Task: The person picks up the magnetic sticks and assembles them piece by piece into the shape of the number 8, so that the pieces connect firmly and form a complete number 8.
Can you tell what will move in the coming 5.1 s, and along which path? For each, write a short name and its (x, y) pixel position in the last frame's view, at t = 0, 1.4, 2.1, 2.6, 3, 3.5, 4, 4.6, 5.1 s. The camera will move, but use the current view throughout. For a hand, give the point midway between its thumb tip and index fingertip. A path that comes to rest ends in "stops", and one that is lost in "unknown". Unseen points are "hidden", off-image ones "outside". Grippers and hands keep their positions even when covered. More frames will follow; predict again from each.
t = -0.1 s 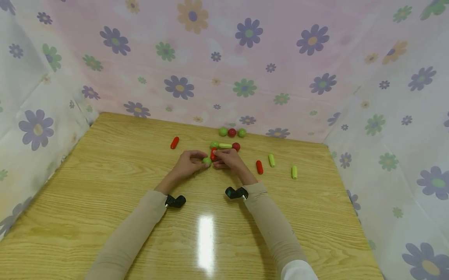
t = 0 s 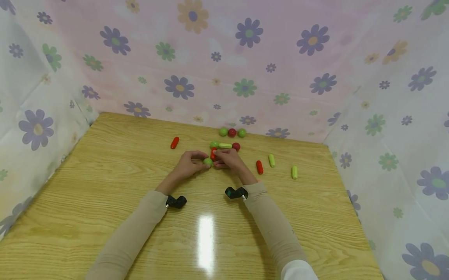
peach magnetic stick: (258, 183) (258, 183) (258, 183) (258, 183) (258, 183) (258, 183) (254, 185) (253, 183) (249, 181)
right hand: (217, 153) (217, 154) (217, 154) (220, 155) (232, 150) (253, 160) (261, 180) (260, 183) (255, 181)

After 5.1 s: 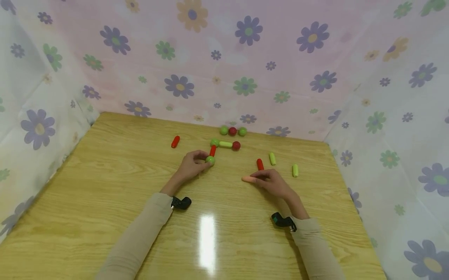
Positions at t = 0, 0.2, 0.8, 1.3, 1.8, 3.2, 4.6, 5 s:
peach magnetic stick: (249, 179) (246, 179) (236, 174) (229, 169) (224, 164) stops
right hand: (255, 180) (253, 179) (242, 174) (235, 170) (230, 165) (229, 161) (242, 159) (251, 145)

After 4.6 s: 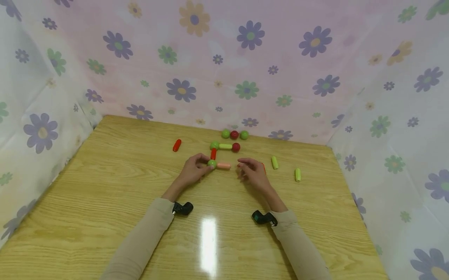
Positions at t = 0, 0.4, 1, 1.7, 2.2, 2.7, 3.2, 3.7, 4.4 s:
green magnetic ball: (244, 135) (244, 135) (244, 135) (244, 136) (247, 139) (247, 146) (244, 156) (237, 164) (237, 166)
right hand: (244, 162) (253, 149) (254, 129) (250, 135) (249, 138) (249, 143) (246, 155) (241, 162) (242, 165)

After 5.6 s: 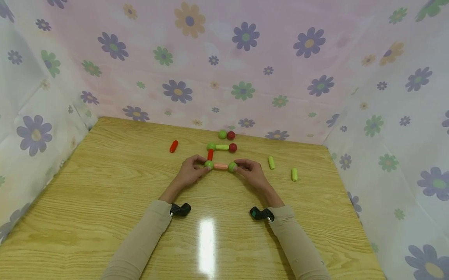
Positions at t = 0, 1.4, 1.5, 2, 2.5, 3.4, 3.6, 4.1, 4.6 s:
red magnetic stick: (259, 169) (259, 169) (259, 169) (259, 170) (253, 172) (243, 159) (240, 156) (237, 156) (233, 156)
right hand: (239, 165) (259, 159) (263, 160) (265, 166) (259, 172) (248, 156) (245, 155) (242, 153) (238, 152)

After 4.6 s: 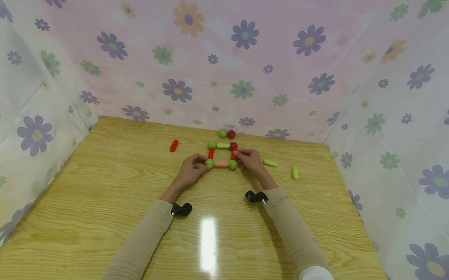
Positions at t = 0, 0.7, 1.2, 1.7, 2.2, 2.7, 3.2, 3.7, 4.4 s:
red magnetic stick: (174, 145) (174, 145) (174, 145) (174, 145) (174, 145) (174, 145) (173, 146) (188, 155) (206, 172)
left hand: (213, 164) (213, 163) (214, 163) (210, 160) (182, 148) (179, 144) (177, 146) (191, 155) (210, 174)

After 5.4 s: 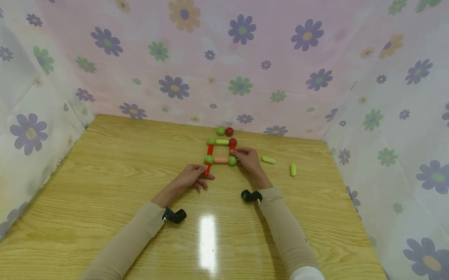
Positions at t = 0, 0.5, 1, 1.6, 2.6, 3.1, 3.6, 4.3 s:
left hand: (212, 170) (212, 169) (210, 171) (200, 164) (211, 131) (218, 130) (226, 128) (225, 131)

